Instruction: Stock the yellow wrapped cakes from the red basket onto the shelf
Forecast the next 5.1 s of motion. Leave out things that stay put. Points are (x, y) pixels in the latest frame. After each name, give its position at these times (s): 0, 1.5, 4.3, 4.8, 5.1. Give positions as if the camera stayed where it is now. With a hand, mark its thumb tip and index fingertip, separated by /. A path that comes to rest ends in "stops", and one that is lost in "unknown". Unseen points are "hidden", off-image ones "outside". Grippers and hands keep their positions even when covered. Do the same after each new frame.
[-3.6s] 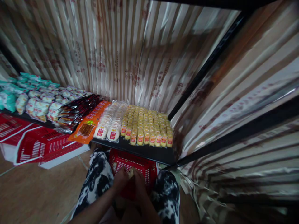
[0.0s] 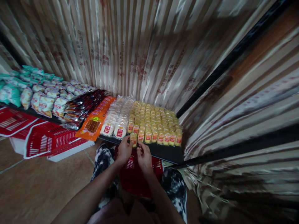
yellow wrapped cake with red label: (134, 140) (137, 134) stops
right hand: (139, 147)/(138, 142) (142, 143)/(141, 137) unknown

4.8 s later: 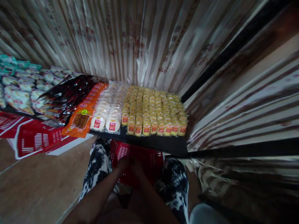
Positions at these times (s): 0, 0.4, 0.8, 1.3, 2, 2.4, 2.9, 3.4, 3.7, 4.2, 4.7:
yellow wrapped cake with red label: hidden hidden (131, 163) (130, 150) (125, 136) (125, 128) (124, 126) (125, 126) (125, 125) stops
right hand: (132, 162)/(128, 158) (133, 164)/(130, 157) (131, 165)/(129, 158) (128, 156)/(129, 151) (127, 143)/(127, 136) (124, 141)/(125, 134) (127, 141)/(124, 133) (132, 136)/(130, 128) (132, 136)/(130, 127) stops

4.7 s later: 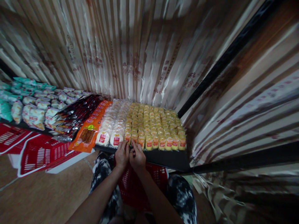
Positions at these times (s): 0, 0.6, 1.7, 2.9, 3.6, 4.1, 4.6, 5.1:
left hand: (127, 146)/(128, 141) (127, 146)/(129, 140) (133, 154)/(137, 143) (140, 152)/(141, 142) stops
right hand: (133, 151)/(132, 140) (133, 151)/(132, 138) (142, 159)/(138, 145) (152, 158)/(147, 144) (149, 155)/(144, 145) (146, 153)/(144, 145) (145, 152)/(144, 145) (150, 156)/(145, 144)

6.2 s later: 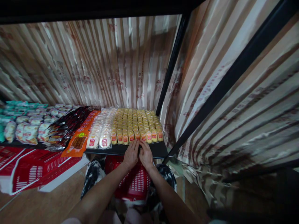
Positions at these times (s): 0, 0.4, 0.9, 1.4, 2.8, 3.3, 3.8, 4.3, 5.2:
left hand: (135, 152)/(139, 142) (139, 151)/(141, 142) (140, 149)/(140, 140) (140, 148)/(140, 140) (133, 150)/(137, 144) (138, 149)/(142, 144) (150, 146)/(151, 138) (149, 144)/(151, 138) (147, 145)/(150, 139)
right hand: (143, 150)/(138, 142) (148, 149)/(145, 138) (144, 148)/(143, 138) (145, 148)/(142, 138) (144, 149)/(142, 138) (144, 148)/(143, 138) (143, 148)/(145, 139) (153, 147)/(150, 140) (152, 143)/(151, 135)

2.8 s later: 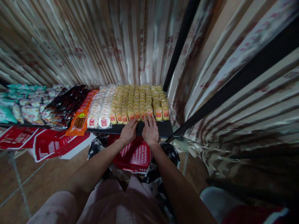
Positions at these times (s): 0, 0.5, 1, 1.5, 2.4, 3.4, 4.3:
left hand: (135, 129)/(139, 123) (139, 128)/(145, 123) (153, 125)/(155, 117) (152, 123)/(155, 116) (150, 124)/(154, 117) (158, 127)/(161, 118) (155, 127)/(158, 118)
right hand: (147, 128)/(145, 116) (147, 127)/(145, 116) (146, 127)/(148, 117) (157, 126)/(153, 119) (156, 121)/(155, 113) (160, 118)/(160, 114) (165, 116)/(166, 111)

